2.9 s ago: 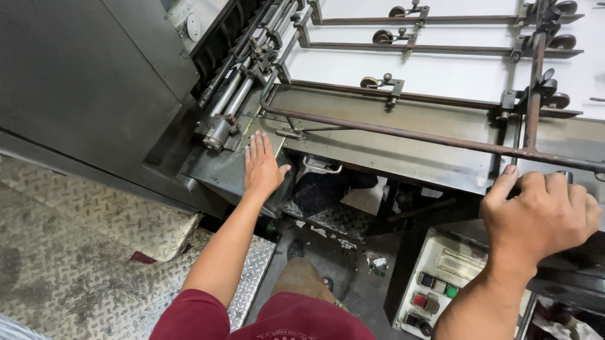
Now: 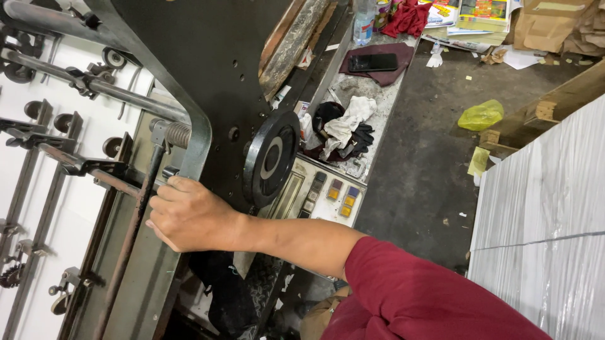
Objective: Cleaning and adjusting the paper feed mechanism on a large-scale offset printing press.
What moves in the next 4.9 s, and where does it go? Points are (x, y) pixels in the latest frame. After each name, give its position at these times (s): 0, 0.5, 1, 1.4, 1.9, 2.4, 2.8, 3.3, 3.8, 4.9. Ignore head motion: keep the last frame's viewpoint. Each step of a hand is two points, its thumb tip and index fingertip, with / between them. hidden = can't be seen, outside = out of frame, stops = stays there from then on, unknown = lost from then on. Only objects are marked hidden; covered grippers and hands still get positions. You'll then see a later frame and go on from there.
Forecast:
right hand: (149, 225)/(171, 221) (142, 227)/(161, 223) (122, 269)/(141, 264) (113, 275)/(137, 270) (119, 271)/(147, 267) (125, 266)/(151, 263) (149, 254)/(164, 249) (161, 247)/(173, 243) stops

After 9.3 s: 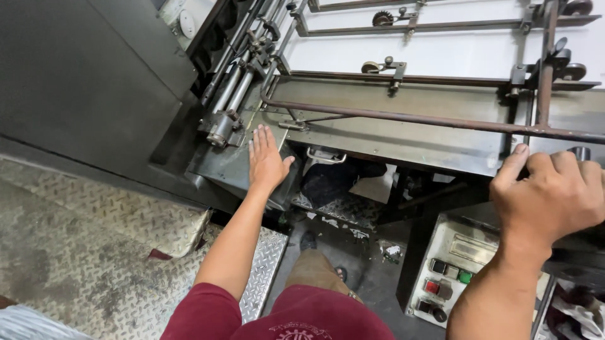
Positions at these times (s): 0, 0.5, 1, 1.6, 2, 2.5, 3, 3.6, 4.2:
right hand: (530, 173)/(529, 182) (528, 172)/(529, 180) (527, 161)/(524, 176) (518, 152)/(514, 150) (526, 158)/(522, 175) (532, 163)/(528, 172) (536, 161)/(534, 174) (542, 147)/(539, 170) (551, 143)/(549, 169)

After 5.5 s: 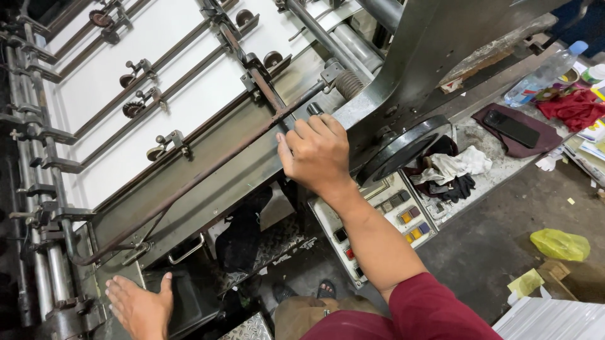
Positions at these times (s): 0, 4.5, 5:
left hand: (169, 275)/(112, 277) (213, 290)/(162, 301) (203, 293)/(151, 304)

